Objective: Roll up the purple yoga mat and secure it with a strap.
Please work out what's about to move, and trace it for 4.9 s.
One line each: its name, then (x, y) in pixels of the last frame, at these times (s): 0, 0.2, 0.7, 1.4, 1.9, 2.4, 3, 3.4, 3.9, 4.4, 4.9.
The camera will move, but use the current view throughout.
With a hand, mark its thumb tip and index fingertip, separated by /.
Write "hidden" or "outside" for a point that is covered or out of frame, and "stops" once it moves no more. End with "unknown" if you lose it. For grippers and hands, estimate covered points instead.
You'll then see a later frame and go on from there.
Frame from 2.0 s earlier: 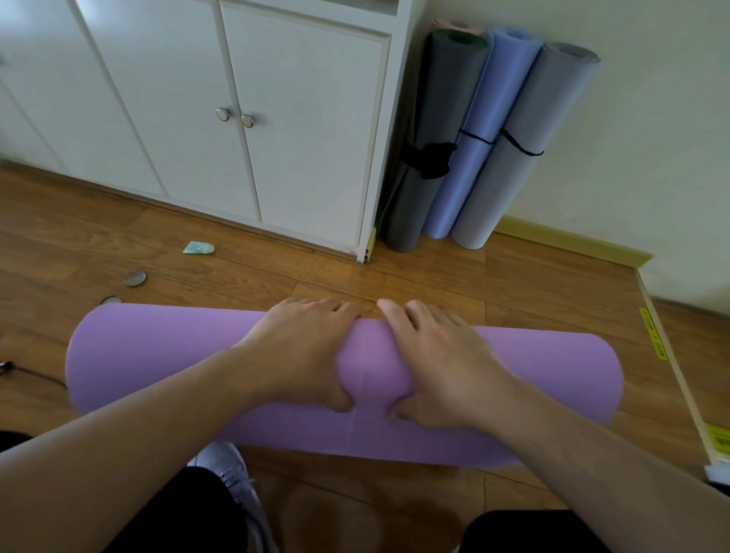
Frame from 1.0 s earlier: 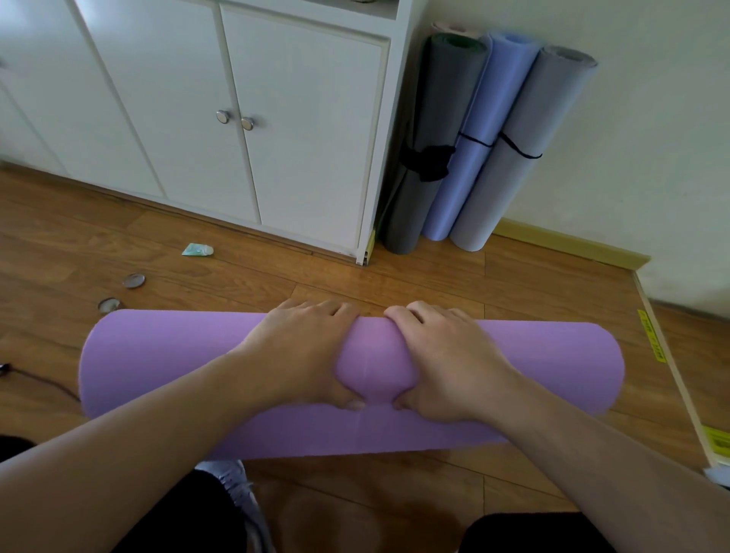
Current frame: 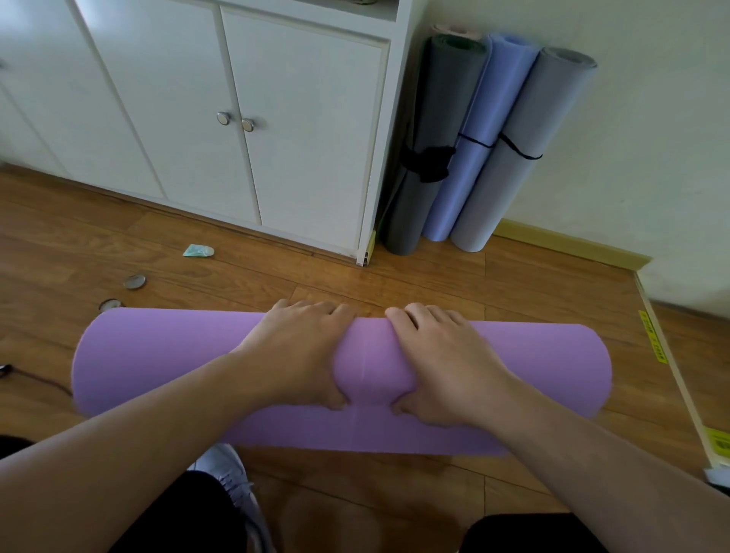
right hand: (388, 410)/(385, 308) (387, 405)/(386, 317) (386, 403)/(382, 316) (387, 406)/(379, 314) (386, 402)/(379, 311) (391, 400)/(382, 309) (394, 395)/(385, 307) (394, 412)/(389, 296) (384, 405)/(383, 303) stops

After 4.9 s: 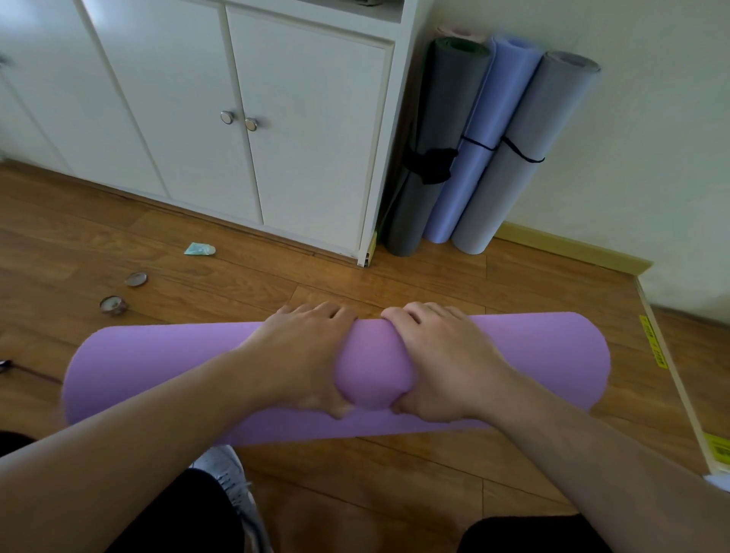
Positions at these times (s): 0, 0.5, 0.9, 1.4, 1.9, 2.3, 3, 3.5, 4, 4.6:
purple yoga mat: (363, 376) (359, 376) (367, 372) (369, 369) (359, 367) (364, 361) (359, 357) (376, 365) (369, 360) (359, 349)
left hand: (350, 414)/(356, 325) (351, 413)/(350, 333) (354, 409)/(370, 319) (358, 422)/(367, 321) (357, 407)/(361, 328) (359, 406)/(369, 316) (363, 401)/(373, 309) (362, 409)/(383, 310) (366, 410)/(380, 305) (366, 396)/(371, 308)
right hand: (386, 408)/(379, 318) (388, 414)/(376, 313) (380, 413)/(381, 310) (389, 410)/(381, 319) (384, 407)/(372, 309) (379, 405)/(376, 295) (385, 408)/(381, 287) (379, 410)/(382, 311) (392, 399)/(384, 307) (393, 388)/(381, 296)

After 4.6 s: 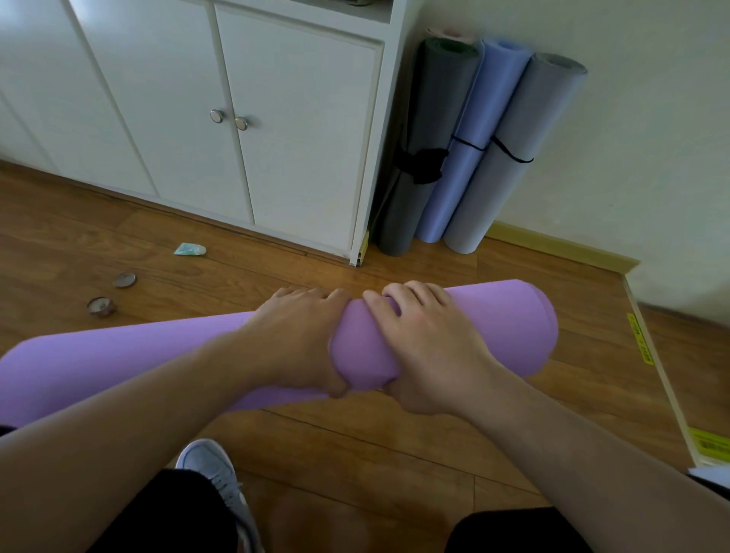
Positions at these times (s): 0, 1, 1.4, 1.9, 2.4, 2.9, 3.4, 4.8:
purple yoga mat: (348, 348) (455, 276) (467, 282) (431, 315) (422, 333) (411, 326) (403, 334) (413, 331)
left hand: (355, 394)/(360, 306) (456, 364)/(427, 261) (540, 318)/(461, 153) (497, 285)/(455, 169) (497, 297)/(465, 189) (493, 287)/(448, 172) (481, 291)/(412, 180) (486, 268)/(423, 268)
right hand: (382, 386)/(370, 294) (488, 259)/(543, 186) (417, 316)/(504, 215) (429, 324)/(461, 244) (427, 154)/(423, 205) (450, 121)/(435, 183) (386, 158)/(402, 206) (415, 150)/(443, 178)

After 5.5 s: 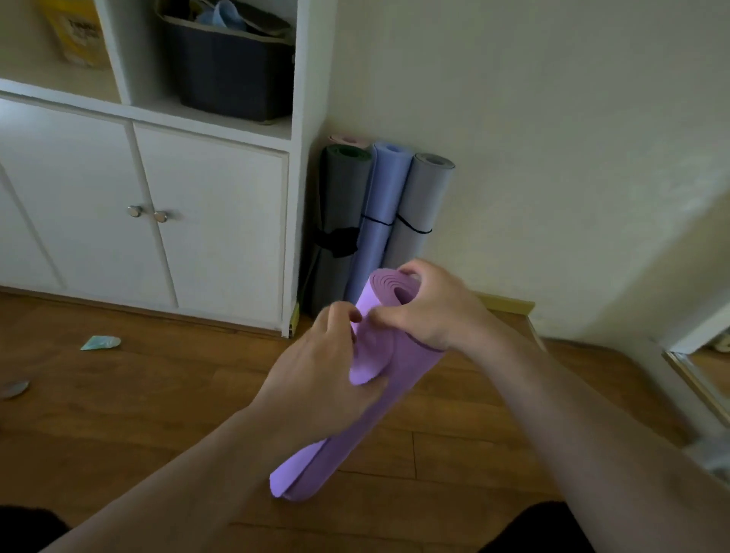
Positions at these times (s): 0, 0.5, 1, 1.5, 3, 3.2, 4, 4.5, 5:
purple yoga mat: (371, 376) (444, 400) (490, 487) (509, 476) (297, 381) (303, 376) (325, 391) (316, 383) (343, 383)
black elastic strap: hidden hidden outside outside (312, 261) (300, 335) (342, 370) (316, 377) (333, 418)
left hand: (392, 375)/(366, 322) (557, 452)/(527, 350) outside/(586, 522) outside/(593, 503) (293, 285)/(287, 312) (261, 286)/(280, 303) (283, 297)/(295, 305) (269, 354)/(277, 368) (294, 389)/(301, 382)
right hand: (367, 310)/(392, 281) (543, 365)/(532, 378) outside outside (289, 328)/(316, 235) (271, 323)/(330, 247) (371, 252)/(355, 263) (373, 338)/(348, 352) (386, 396)/(373, 403)

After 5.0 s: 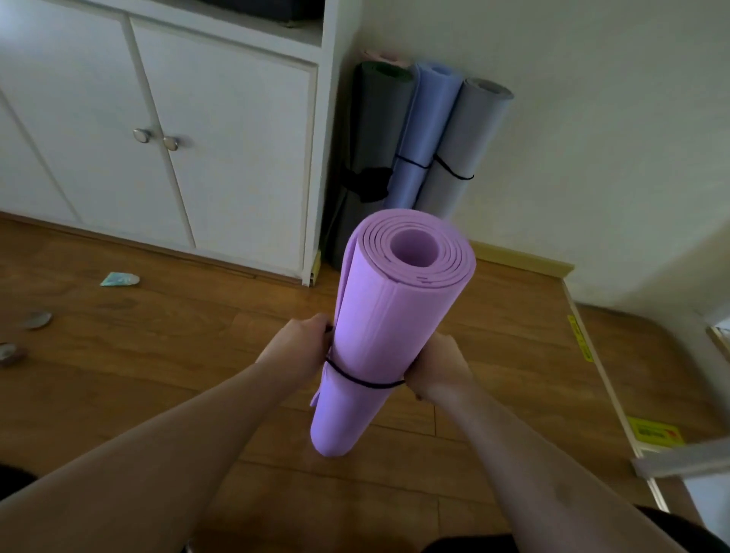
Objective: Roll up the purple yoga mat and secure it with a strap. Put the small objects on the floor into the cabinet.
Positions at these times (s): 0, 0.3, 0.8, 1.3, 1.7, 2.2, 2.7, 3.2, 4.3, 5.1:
purple yoga mat: (374, 342) (375, 339) (383, 325) (383, 326) (387, 355) (390, 331) (433, 273) (430, 164) (429, 164) (407, 149)
black elastic strap: (365, 382) (364, 384) (373, 363) (370, 380) (369, 416) (379, 385) (429, 324) (425, 187) (431, 174) (406, 156)
left hand: (320, 345)/(328, 338) (327, 333)/(329, 349) (342, 344)/(346, 349) (340, 357)/(331, 345) (331, 356)/(346, 361) (343, 350)/(354, 304) (451, 306)/(418, 209) (446, 158)/(428, 118) (419, 172)/(416, 155) (212, 261)/(218, 252)
right hand: (422, 360)/(406, 367) (409, 365)/(402, 362) (405, 368)/(391, 367) (414, 366)/(403, 357) (400, 352)/(384, 354) (421, 346)/(414, 318) (425, 283)/(473, 205) (438, 143)/(460, 118) (440, 173)/(444, 160) (271, 254)/(252, 252)

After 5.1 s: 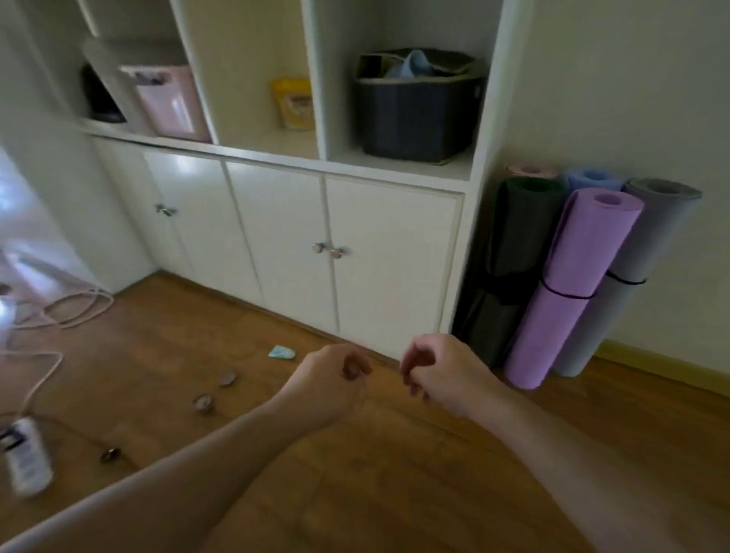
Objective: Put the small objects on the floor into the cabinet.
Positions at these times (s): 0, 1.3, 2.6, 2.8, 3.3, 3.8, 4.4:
small round tin base: (204, 404) (204, 404) (193, 288) (196, 282) (208, 288) (212, 300) (211, 328)
round patterned tin lid: (227, 379) (227, 379) (198, 280) (199, 273) (206, 282) (211, 294) (210, 322)
left hand: (366, 377)/(371, 369) (197, 385)/(189, 372) (205, 283)/(199, 267) (199, 285)/(202, 265) (198, 280)/(202, 273) (202, 287)/(206, 286) (208, 318)/(208, 317)
right hand: (417, 376)/(401, 375) (232, 386)/(229, 369) (195, 287)/(197, 269) (198, 282)/(197, 265) (202, 264)/(207, 275) (227, 279)/(218, 288) (280, 371)/(274, 350)

